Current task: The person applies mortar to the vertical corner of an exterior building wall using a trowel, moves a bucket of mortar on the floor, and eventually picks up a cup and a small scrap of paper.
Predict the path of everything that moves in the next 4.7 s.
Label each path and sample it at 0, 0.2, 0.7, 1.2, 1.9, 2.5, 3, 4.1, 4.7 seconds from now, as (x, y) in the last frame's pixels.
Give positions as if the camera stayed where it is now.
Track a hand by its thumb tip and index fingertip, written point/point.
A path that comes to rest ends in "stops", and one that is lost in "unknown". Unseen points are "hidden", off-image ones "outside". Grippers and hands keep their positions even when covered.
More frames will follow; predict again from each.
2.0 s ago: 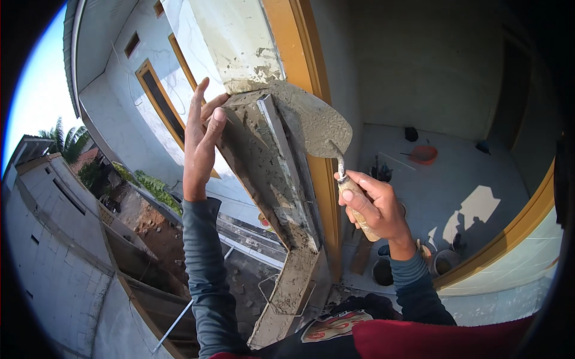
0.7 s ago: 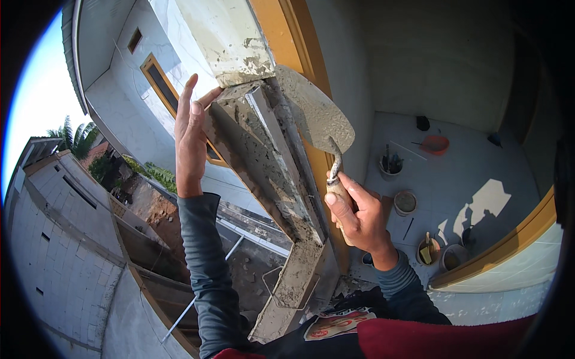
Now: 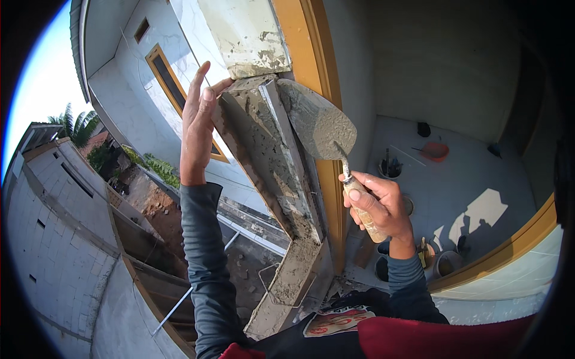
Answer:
steel trowel with wooden handle: (335, 144) (337, 146) (428, 159) (348, 135) (334, 135) (344, 142) (340, 143) (308, 69) (289, 44)
left hand: (209, 85)/(208, 67) (211, 86)/(209, 66) (215, 89)/(211, 64) (214, 89)/(215, 66) (212, 87)/(211, 64) (209, 87)/(212, 65) (207, 88)/(210, 66) (216, 76)/(213, 54) (209, 87)/(213, 59)
right hand: (354, 191)/(344, 179) (363, 190)/(349, 182) (372, 217)/(381, 185) (333, 189)/(335, 183) (339, 178)/(341, 181) (342, 193)/(346, 194) (335, 188)/(339, 191) (349, 96)/(371, 100) (343, 97)/(371, 91)

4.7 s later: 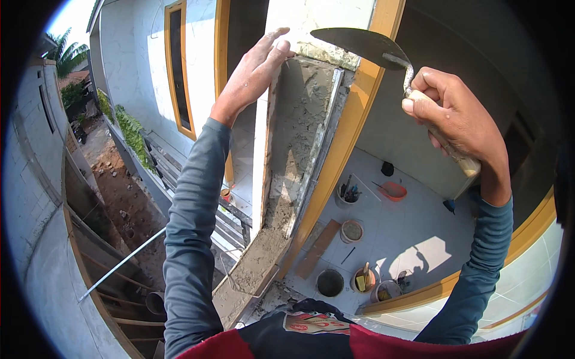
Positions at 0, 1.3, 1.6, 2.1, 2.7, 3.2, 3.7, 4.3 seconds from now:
steel trowel with wooden handle: (386, 57) (439, 135) (385, 165) (352, 174) (373, 134) (390, 124) (346, 133) (365, 165)
left hand: (287, 47)/(284, 29) (285, 57)/(280, 30) (243, 69)/(238, 55) (217, 150)/(189, 124) (174, 216)/(160, 193) (164, 234)/(150, 212) (171, 235)/(158, 215) (166, 250)/(155, 231)
right hand: (409, 105)/(418, 110) (425, 190)/(432, 179) (384, 214)/(376, 201) (359, 218)/(362, 201) (395, 181)/(396, 160) (380, 177)/(384, 159) (353, 176)/(342, 171) (383, 214)/(386, 194)

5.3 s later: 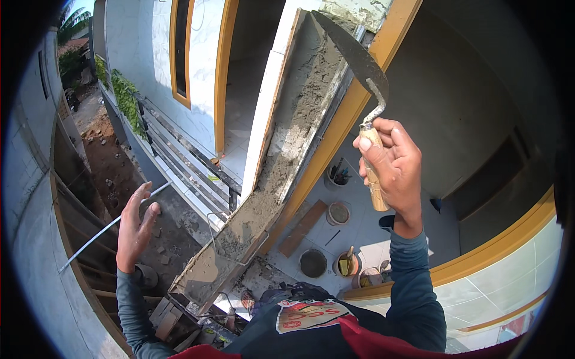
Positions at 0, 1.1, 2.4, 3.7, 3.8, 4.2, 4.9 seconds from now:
steel trowel with wooden handle: (370, 83) (353, 102) (367, 100) (384, 111) (382, 108) (390, 89) (343, 144)
left hand: (156, 206)/(146, 183) (154, 213)/(145, 193) (170, 209)/(158, 183) (157, 221)/(145, 197) (158, 220)/(146, 197) (159, 223)/(146, 200) (158, 227)/(145, 204)
right hand: (365, 139)/(367, 129) (349, 142)/(338, 134) (389, 140)/(391, 123) (409, 150)/(411, 131) (409, 148)/(410, 130) (418, 134)/(419, 113) (341, 182)/(352, 170)

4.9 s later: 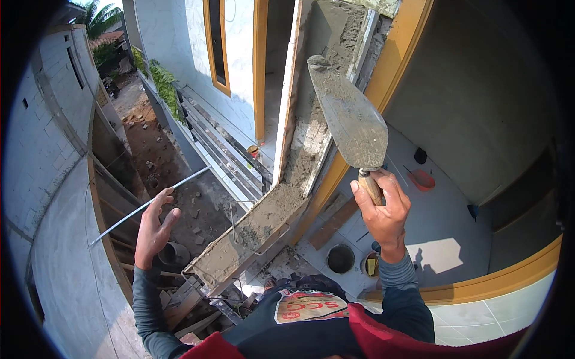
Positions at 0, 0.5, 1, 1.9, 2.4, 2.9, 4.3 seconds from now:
steel trowel with wooden handle: (363, 144) (325, 119) (337, 113) (325, 176) (363, 168) (396, 101) (323, 208)
left hand: (178, 212)/(170, 190) (183, 209)/(175, 187) (175, 210)/(167, 189) (174, 210)/(165, 189) (186, 207)/(178, 185) (182, 214)/(174, 192) (206, 233)/(194, 211)
right hand: (358, 184)/(371, 172) (322, 157)/(320, 148) (331, 157)/(322, 150) (323, 220)/(330, 206) (389, 192)/(387, 181) (412, 149)/(411, 129) (329, 238)/(332, 232)

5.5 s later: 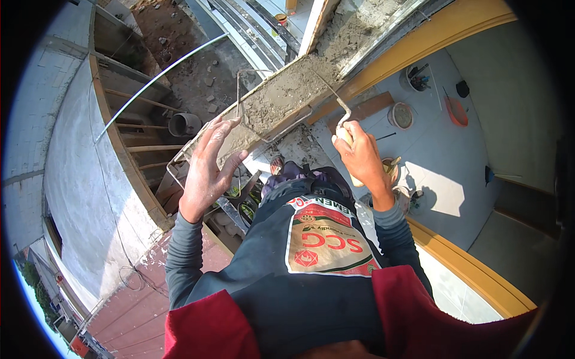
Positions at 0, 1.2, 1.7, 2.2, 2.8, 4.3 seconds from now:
steel trowel with wooden handle: (341, 101) (301, 115) (316, 97) (350, 83) (306, 104) (289, 140)
bent steel wire clamp: (268, 109) (260, 103) (269, 92) (297, 75) (300, 68) (300, 68)
left hand: (245, 153)/(234, 122) (252, 125)/(229, 104) (256, 107)/(241, 81) (292, 83)/(273, 55) (287, 168)/(285, 155) (219, 167)/(207, 174)
right hand: (336, 136)/(343, 129) (309, 142)/(315, 133) (321, 121)/(323, 113) (350, 122)/(350, 115) (304, 138)/(310, 130) (317, 153)/(301, 158)

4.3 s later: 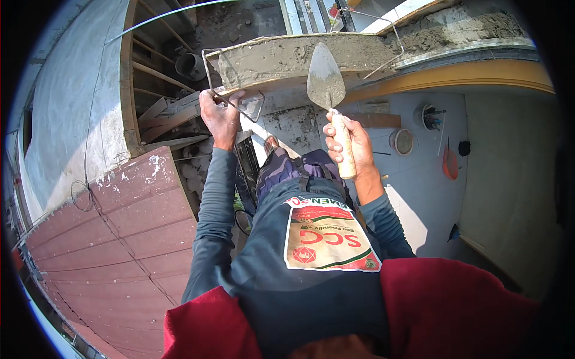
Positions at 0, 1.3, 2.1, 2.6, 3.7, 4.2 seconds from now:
steel trowel with wooden handle: (329, 94) (367, 83) (346, 82) (309, 70) (292, 76) (353, 67)
right hand: (350, 117)/(331, 116) (355, 127)/(359, 112) (368, 95)/(360, 104) (331, 96)/(330, 94) (324, 76)/(323, 87) (380, 86)/(374, 93)

